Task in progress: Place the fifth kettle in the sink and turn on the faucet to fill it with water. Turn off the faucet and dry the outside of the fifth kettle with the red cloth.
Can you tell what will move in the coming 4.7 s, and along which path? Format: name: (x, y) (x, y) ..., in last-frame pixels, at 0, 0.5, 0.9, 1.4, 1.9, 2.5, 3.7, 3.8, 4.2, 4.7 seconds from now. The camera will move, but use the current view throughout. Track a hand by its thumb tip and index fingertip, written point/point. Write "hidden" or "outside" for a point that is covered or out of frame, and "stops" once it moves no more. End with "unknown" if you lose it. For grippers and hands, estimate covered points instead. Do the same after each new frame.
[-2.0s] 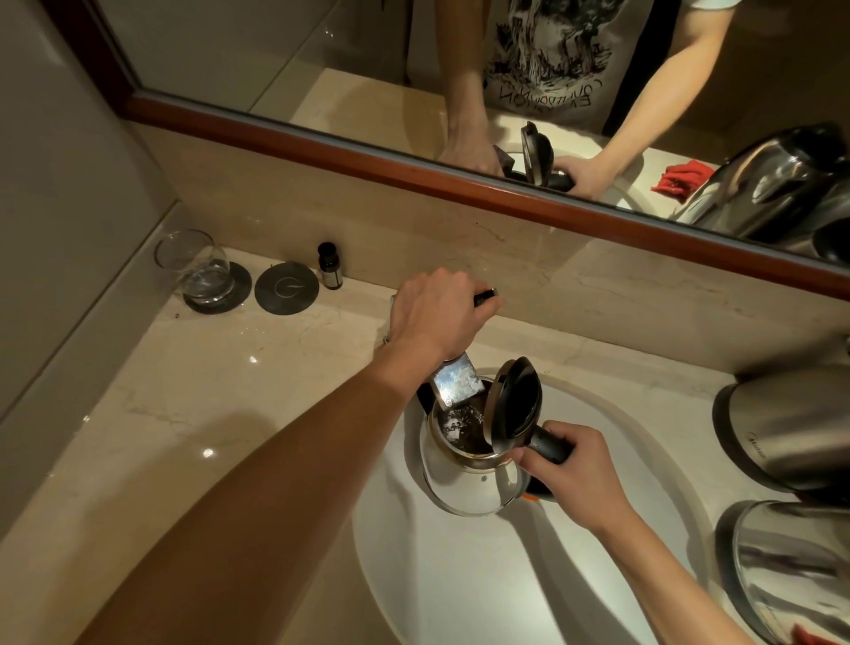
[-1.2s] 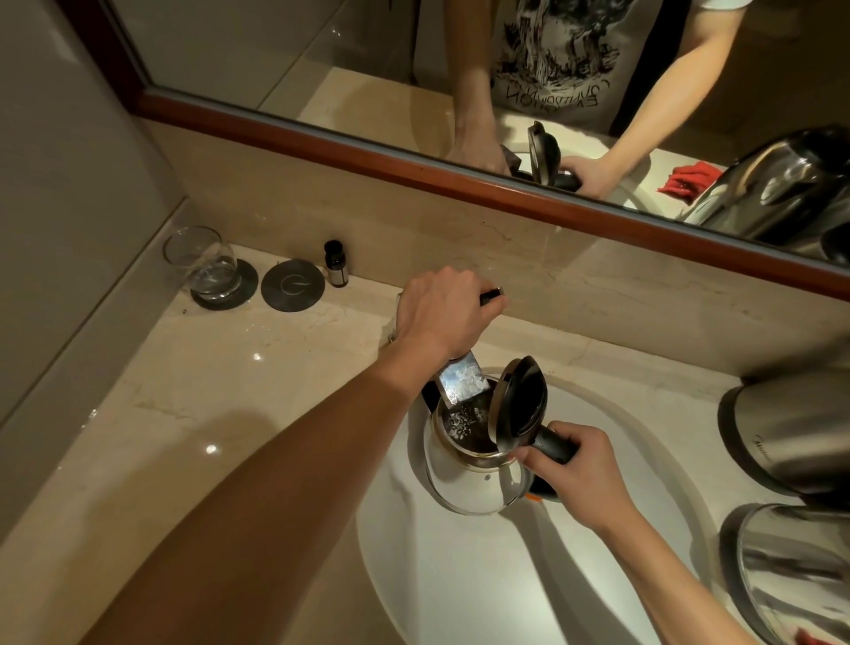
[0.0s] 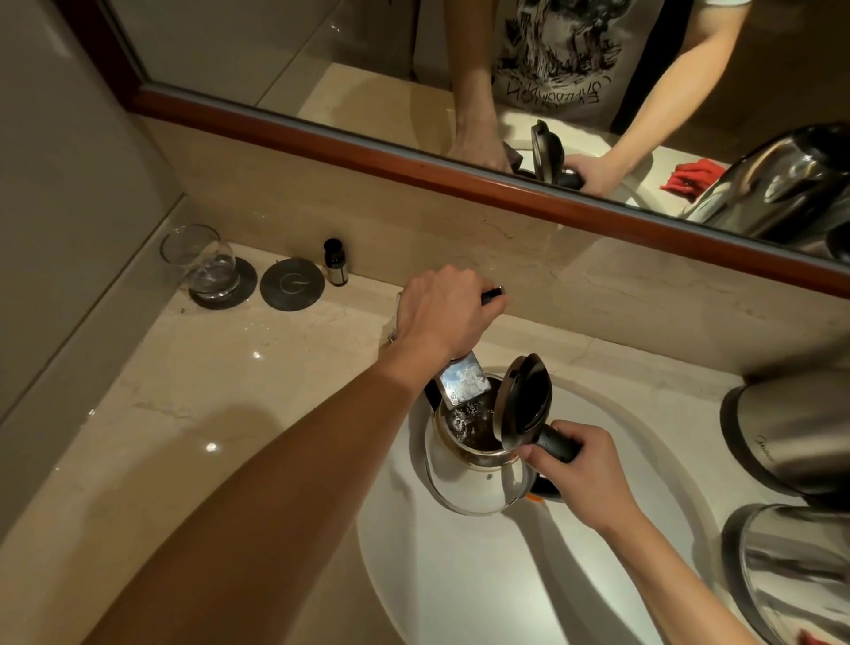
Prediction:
shiny steel kettle with black lid and handle: (483, 451) (484, 450) (482, 449) (484, 451) (483, 451) (484, 450) (530, 490) (542, 505) outside outside
chrome faucet handle: (490, 295) (491, 295) (489, 296) (490, 295) (489, 295) (490, 295) (470, 319) stops
left hand: (509, 283)/(488, 301) (510, 283)/(489, 298) (511, 283)/(490, 296) (504, 282)/(485, 296) (505, 283)/(483, 295) (506, 283)/(485, 295) (541, 361)/(525, 294) (595, 422)/(582, 331) (825, 611)/outside outside
right hand: (517, 449)/(555, 467) (519, 450)/(553, 467) (516, 447)/(549, 464) (519, 449)/(552, 468) (520, 449)/(556, 466) (514, 448)/(558, 467) (550, 492)/(602, 526) (565, 507)/(615, 542) (723, 626)/outside outside

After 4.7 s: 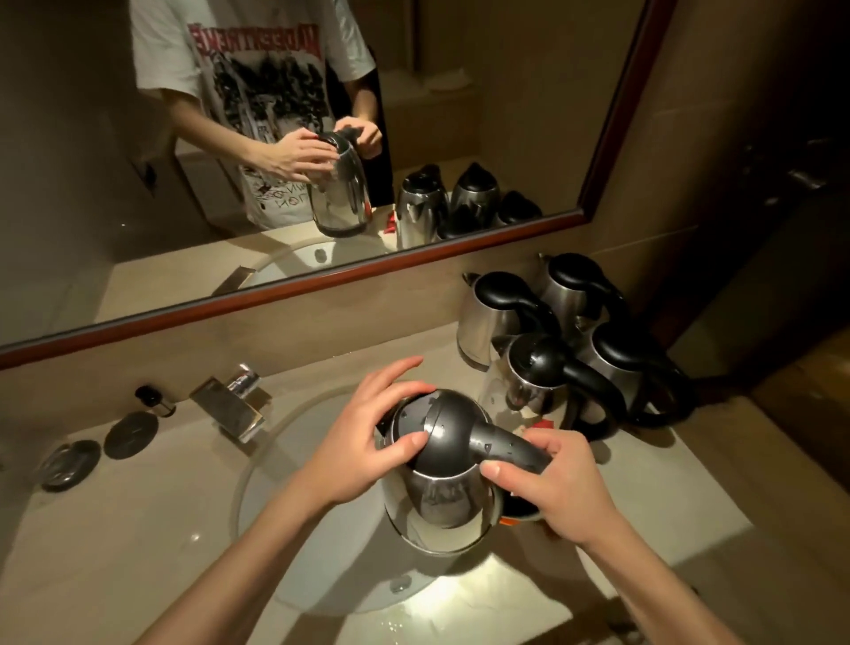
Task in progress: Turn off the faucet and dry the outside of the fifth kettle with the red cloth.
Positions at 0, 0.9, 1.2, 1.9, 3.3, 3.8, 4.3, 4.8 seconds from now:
shiny steel kettle with black lid and handle: (445, 472) (627, 510) (700, 504) (768, 491) (675, 433) (698, 466) stops
red cloth: (542, 426) (542, 426) (564, 491) (629, 465) (665, 456) (592, 517) (587, 500) (595, 517)
left hand: (429, 428)/(437, 388) (599, 451)/(584, 406) (588, 500)/(567, 451) (637, 428)/(638, 423) (760, 506)/(769, 472) (649, 537)/(643, 547) (609, 468)/(627, 467) (602, 464)/(610, 475)
right hand: (487, 465)/(512, 477) (681, 530)/(709, 550) (751, 532)/(775, 545) outside (738, 506)/(758, 522) (770, 501)/(780, 522) (737, 490)/(778, 535) (763, 497)/(770, 535)

